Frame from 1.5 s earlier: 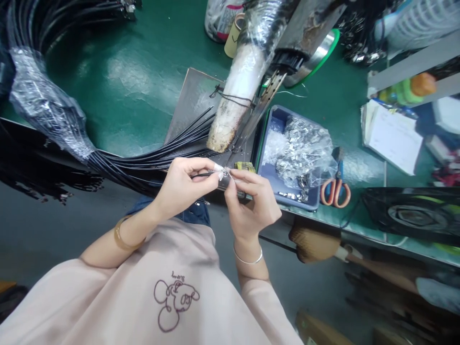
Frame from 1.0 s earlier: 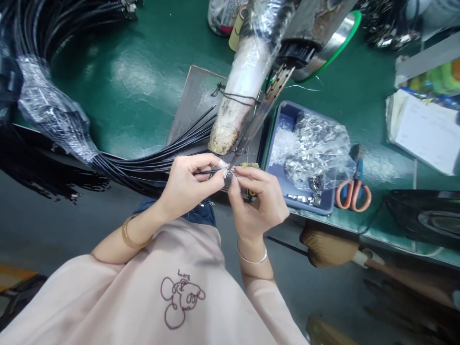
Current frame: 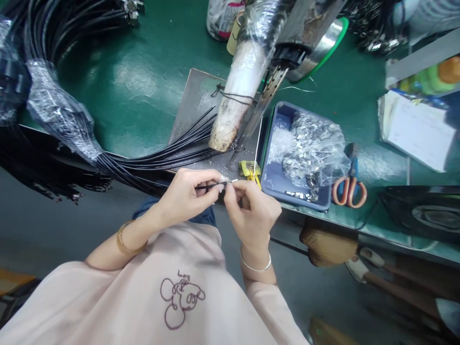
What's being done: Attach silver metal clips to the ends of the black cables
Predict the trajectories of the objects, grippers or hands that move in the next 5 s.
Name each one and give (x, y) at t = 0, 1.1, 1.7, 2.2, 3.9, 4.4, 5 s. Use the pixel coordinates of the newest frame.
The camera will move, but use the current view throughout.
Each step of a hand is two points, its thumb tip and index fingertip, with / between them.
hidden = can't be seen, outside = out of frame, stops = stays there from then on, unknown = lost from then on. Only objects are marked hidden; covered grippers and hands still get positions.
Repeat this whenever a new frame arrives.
black cable: (207, 186) (203, 182) (207, 186) (206, 187) (209, 196) (190, 178) hidden
silver metal clip: (230, 182) (227, 185) (231, 180) (229, 184) (231, 199) (213, 173) hidden
left hand: (220, 188)/(225, 193) (223, 194)/(222, 191) (224, 185)/(216, 189) (224, 187)/(221, 193) (222, 198)/(221, 204) (211, 173)/(211, 177) (220, 215)/(219, 222)
right hand: (229, 184)/(226, 192) (296, 169)/(293, 173) (236, 182)/(234, 175) (232, 185)/(230, 180) (255, 199)/(258, 205) (293, 167)/(302, 181) (292, 171)/(301, 186)

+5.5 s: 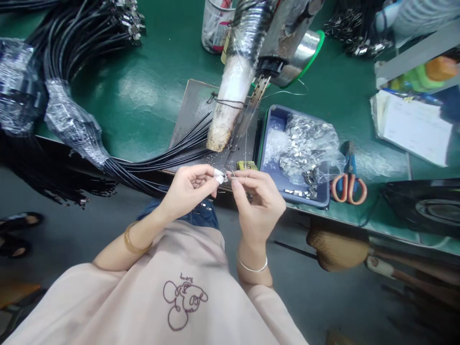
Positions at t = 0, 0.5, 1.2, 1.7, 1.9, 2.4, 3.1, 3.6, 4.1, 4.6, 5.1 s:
black cable: (203, 179) (204, 183) (199, 178) (202, 176) (202, 175) (206, 170) (206, 165) (207, 166) (207, 169) (206, 168) (206, 173)
silver metal clip: (229, 175) (228, 180) (221, 177) (227, 174) (227, 173) (227, 167) (228, 164) (227, 166) (227, 167) (228, 166) (228, 172)
left hand: (228, 182)/(222, 185) (224, 183)/(226, 187) (223, 183)/(219, 185) (225, 179)/(222, 182) (226, 177)/(224, 180) (226, 172)/(226, 173) (226, 169)/(226, 170) (224, 168)/(225, 171) (225, 171)/(221, 173) (224, 170)/(223, 172) (222, 178)/(222, 181)
right hand: (232, 180)/(230, 182) (230, 181)/(226, 183) (234, 182)/(231, 179) (236, 182)/(236, 183) (232, 182)/(233, 185) (230, 176)/(230, 185) (230, 175)/(230, 182) (231, 175)/(230, 181) (230, 174)/(227, 179) (229, 177)/(229, 184) (239, 180)/(240, 181)

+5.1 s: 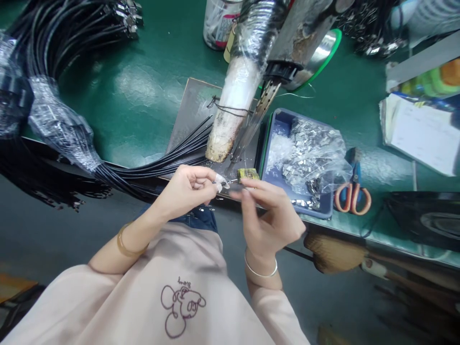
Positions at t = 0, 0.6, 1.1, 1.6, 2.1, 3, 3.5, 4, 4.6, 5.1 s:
black cable: (205, 183) (198, 197) (205, 193) (208, 195) (210, 197) (206, 181) (204, 183) (207, 213) (182, 161) hidden
silver metal clip: (228, 183) (223, 202) (231, 191) (233, 186) (233, 188) (227, 180) (226, 181) (225, 215) hidden hidden
left hand: (222, 190)/(222, 192) (222, 210)/(215, 209) (227, 201)/(225, 200) (221, 193)/(212, 202) (217, 195)/(213, 208) (222, 180)/(221, 183) (223, 182)/(219, 189) (222, 215)/(216, 224) (198, 160)/(202, 166) (211, 247)/(214, 255)
right hand: (240, 192)/(241, 194) (279, 198)/(270, 198) (276, 178)/(279, 183) (249, 192)/(245, 195) (236, 189)/(229, 200) (231, 186)/(226, 191) (229, 190)/(228, 199) (337, 215)/(341, 214) (298, 184)/(301, 189) (295, 185)/(301, 191)

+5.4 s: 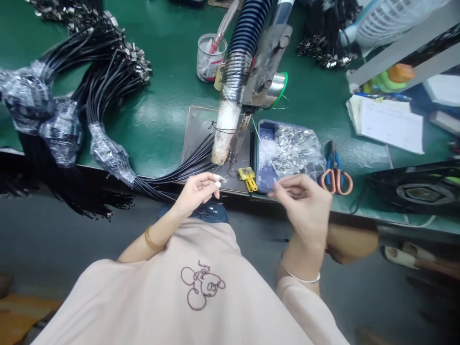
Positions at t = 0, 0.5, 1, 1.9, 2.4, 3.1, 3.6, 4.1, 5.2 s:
black cable: (206, 184) (209, 184) (215, 191) (211, 185) (213, 188) (213, 185) (212, 181) (213, 178) (214, 191)
silver metal clip: (274, 184) (228, 180) (230, 188) (229, 182) (230, 186) (230, 183) (229, 178) (230, 174) (232, 194)
left hand: (227, 185)/(222, 183) (230, 186)/(222, 187) (226, 191)/(227, 197) (233, 186)/(223, 190) (236, 188)/(224, 195) (233, 188)/(225, 187) (231, 183)/(226, 184) (227, 177)/(226, 180) (235, 197)/(228, 200)
right hand: (272, 181)/(277, 186) (229, 182)/(226, 185) (234, 191)/(230, 196) (235, 182)/(233, 186) (239, 182)/(236, 187) (235, 188)/(233, 189) (233, 184)/(231, 188) (233, 181)/(229, 184) (261, 181)/(255, 184)

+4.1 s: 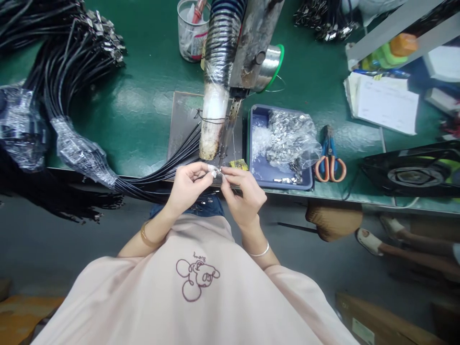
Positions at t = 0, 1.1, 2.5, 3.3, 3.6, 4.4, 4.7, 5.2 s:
small yellow brush: (239, 166) (239, 166) (225, 172) (232, 163) stops
black cable: (201, 175) (203, 189) (162, 183) (202, 176) stops
silver metal clip: (219, 171) (223, 192) (180, 180) (220, 172) stops
left hand: (217, 174)/(215, 177) (225, 196)/(218, 198) (177, 187)/(179, 183) (217, 177)/(215, 176) stops
right hand: (223, 177)/(219, 181) (253, 178)/(246, 182) (222, 177)/(232, 188) (226, 178)/(225, 184) stops

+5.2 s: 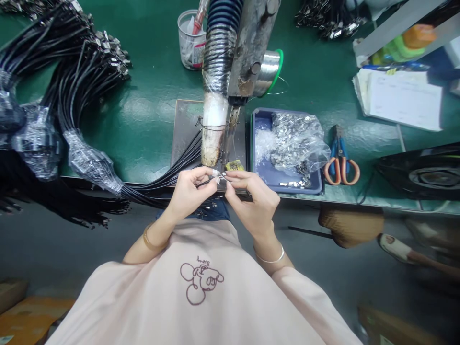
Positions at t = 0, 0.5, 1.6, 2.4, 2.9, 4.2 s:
black cable: (204, 181) (204, 183) (205, 186) (206, 193) (218, 207) (206, 192)
silver metal clip: (223, 175) (223, 177) (223, 180) (224, 185) (238, 205) (225, 182)
left hand: (222, 181)/(219, 183) (221, 183)/(221, 184) (220, 187)/(224, 186) (219, 195)/(219, 190) (229, 205)/(229, 210) (222, 191)/(216, 190)
right hand: (229, 182)/(227, 191) (228, 182)/(226, 190) (229, 182)/(227, 189) (224, 189)/(223, 194) (270, 166)/(272, 172) (234, 186)/(230, 185)

